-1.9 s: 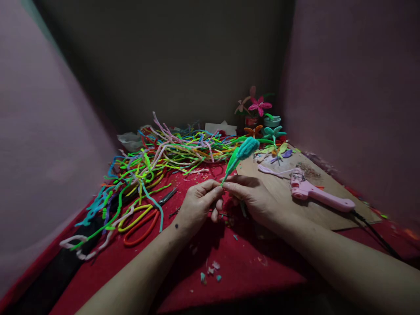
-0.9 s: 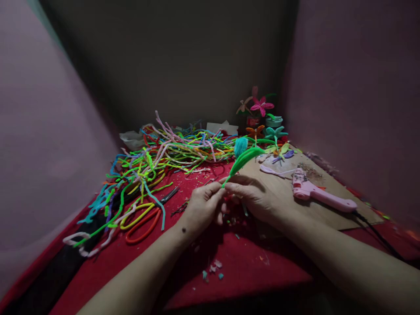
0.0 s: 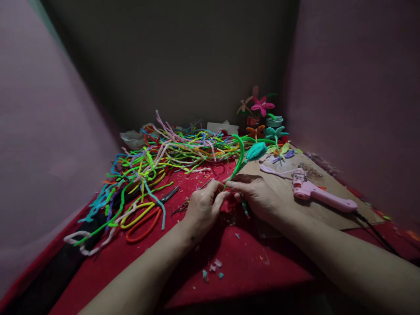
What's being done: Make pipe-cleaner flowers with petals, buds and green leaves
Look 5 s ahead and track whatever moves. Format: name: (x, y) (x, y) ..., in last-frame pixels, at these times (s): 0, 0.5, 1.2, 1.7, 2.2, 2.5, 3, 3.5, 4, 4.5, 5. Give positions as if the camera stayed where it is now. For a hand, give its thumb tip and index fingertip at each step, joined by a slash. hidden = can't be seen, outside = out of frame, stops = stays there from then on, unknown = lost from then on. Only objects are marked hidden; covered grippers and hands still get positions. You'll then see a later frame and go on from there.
teal pipe-cleaner tulip with green leaf: (240, 164) (232, 160) (235, 161) (235, 163) (236, 162) (236, 159) (236, 161) (238, 162) (240, 160) (236, 161) (240, 161)
left hand: (228, 193)/(227, 196) (225, 187)/(225, 196) (226, 184)/(225, 193) (226, 185)/(229, 195) (224, 191)/(225, 197) (227, 186)/(227, 196) (225, 186)/(227, 193) (226, 185)/(228, 194) (226, 188)/(229, 193) stops
right hand: (227, 183)/(227, 187) (227, 185)/(221, 186) (227, 185)/(226, 193) (227, 185)/(222, 191) (225, 184)/(223, 190) (228, 183)/(229, 196) (228, 187)/(220, 184) (228, 185)/(224, 186) (226, 184)/(220, 189) (228, 187)/(221, 187) (230, 183)/(226, 192)

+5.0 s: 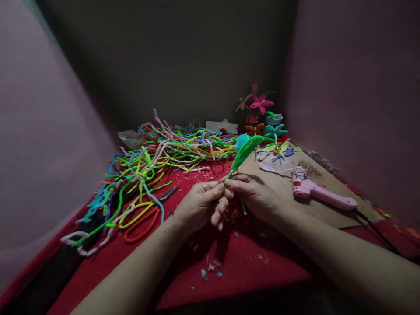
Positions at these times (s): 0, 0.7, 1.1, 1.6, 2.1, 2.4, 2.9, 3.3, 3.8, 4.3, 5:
teal pipe-cleaner tulip with green leaf: (238, 159) (233, 159) (235, 162) (235, 156) (223, 170) (216, 174) (215, 174) (215, 172) (216, 175) (212, 174) (214, 172)
left hand: (227, 186)/(231, 196) (227, 190)/(229, 194) (225, 186)/(228, 193) (221, 177)/(219, 188) (228, 189)/(218, 198) (225, 188)/(217, 197) (221, 188)/(222, 198) (227, 191)/(220, 195) (226, 191)/(219, 197) (222, 190)/(219, 190) (226, 189)/(219, 196)
right hand: (228, 182)/(224, 191) (227, 179)/(220, 184) (227, 182)/(219, 181) (226, 184)/(227, 192) (218, 202)/(220, 210) (218, 204)/(219, 211) (220, 205)/(221, 215) (222, 203)/(224, 211) (221, 204)/(223, 212) (218, 205)/(215, 213) (217, 197)/(217, 214)

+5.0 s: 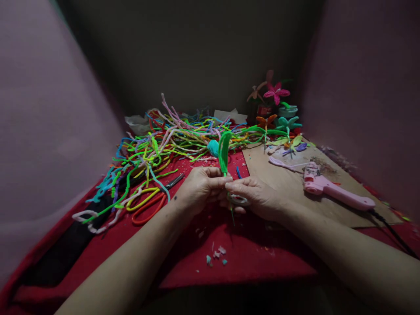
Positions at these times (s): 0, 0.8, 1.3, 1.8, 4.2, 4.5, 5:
teal pipe-cleaner tulip with green leaf: (223, 161) (228, 159) (218, 157) (220, 160) (227, 179) stops
scissors with red and yellow handles: (153, 199) (153, 199) (153, 199) (153, 199) (164, 190) (165, 201) (210, 272)
left hand: (235, 179)/(227, 186) (236, 178)/(230, 181) (234, 181)/(229, 187) (231, 181)/(223, 188) (178, 195)/(173, 192) (188, 189)/(182, 195) (225, 255)/(235, 233)
right hand: (226, 187)/(225, 203) (229, 188)/(231, 201) (227, 178)/(224, 201) (230, 176)/(233, 201) (234, 192)/(238, 199) (234, 190)/(236, 195) (233, 188)/(233, 193)

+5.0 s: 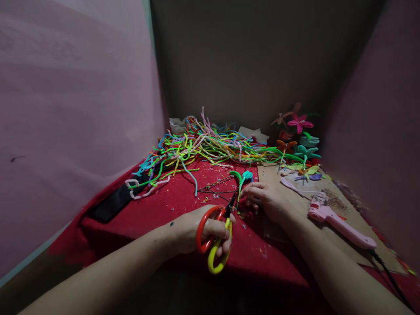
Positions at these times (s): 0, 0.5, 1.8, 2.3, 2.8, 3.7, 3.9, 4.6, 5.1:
scissors with red and yellow handles: (220, 232) (220, 231) (203, 233) (165, 187) (174, 187) stops
left hand: (228, 234)/(238, 225) (230, 236)/(240, 228) (214, 239)/(209, 242) (209, 184)/(208, 184) (246, 186)/(240, 190) (248, 199)/(251, 196) (236, 182)/(237, 179) (227, 200)/(219, 205) (236, 194)/(226, 197)
right hand: (243, 192)/(242, 196) (243, 192)/(244, 197) (243, 194)/(239, 198) (242, 188)/(240, 193) (243, 186)/(243, 192) (260, 193)/(254, 189) (273, 175)/(266, 176) (268, 176)/(264, 178) (261, 176)/(259, 179)

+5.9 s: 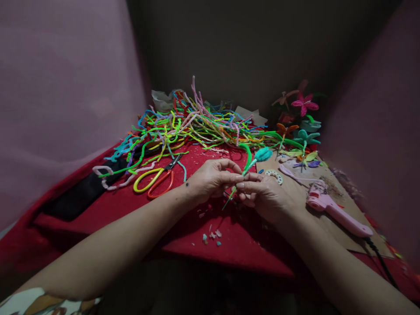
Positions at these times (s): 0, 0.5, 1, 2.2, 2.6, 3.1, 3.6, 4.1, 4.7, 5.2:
teal pipe-cleaner tulip with green leaf: (248, 166) (253, 167) (262, 159) (272, 160) (278, 159) (280, 157) (279, 156) (275, 160) (269, 156) (266, 149)
thin dark wire stem: (232, 196) (232, 196) (232, 196) (232, 196) (232, 196) (225, 191) (215, 162) hidden hidden hidden
left hand: (244, 176)/(241, 174) (239, 186)/(242, 182) (240, 180)/(236, 185) (239, 177)/(240, 181) (236, 169)/(239, 171) (215, 181)/(215, 181) (212, 164)/(212, 167) (241, 182)/(239, 187) (240, 187)/(238, 187) (247, 183)/(241, 186)
right hand: (237, 187)/(241, 183) (244, 186)/(251, 181) (241, 184)/(241, 185) (243, 181)/(243, 181) (244, 177)/(246, 186) (251, 170)/(254, 176) (249, 173)/(254, 182) (244, 174)/(241, 178) (242, 176)/(239, 180) (246, 178)/(248, 168)

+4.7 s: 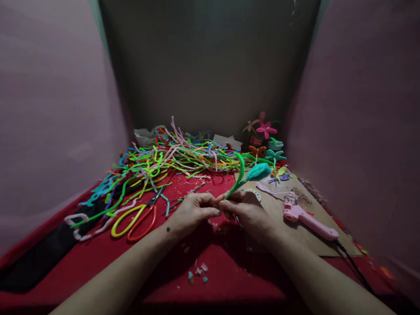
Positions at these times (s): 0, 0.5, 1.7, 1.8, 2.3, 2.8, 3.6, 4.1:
teal pipe-cleaner tulip with green leaf: (240, 180) (236, 175) (227, 180) (225, 179) (220, 174) (215, 175) (207, 180) (205, 192)
left hand: (220, 213)/(219, 214) (225, 208)/(221, 212) (218, 198)/(216, 208) (218, 202)/(219, 209) (213, 193)/(211, 194) (221, 201)/(216, 206) (208, 188)/(202, 177) (215, 199)/(214, 193)
right hand: (220, 203)/(218, 207) (222, 205)/(224, 195) (219, 206)/(221, 210) (219, 207)/(221, 211) (219, 205)/(220, 208) (219, 206)/(218, 209) (215, 214)/(218, 216) (212, 218)/(216, 221)

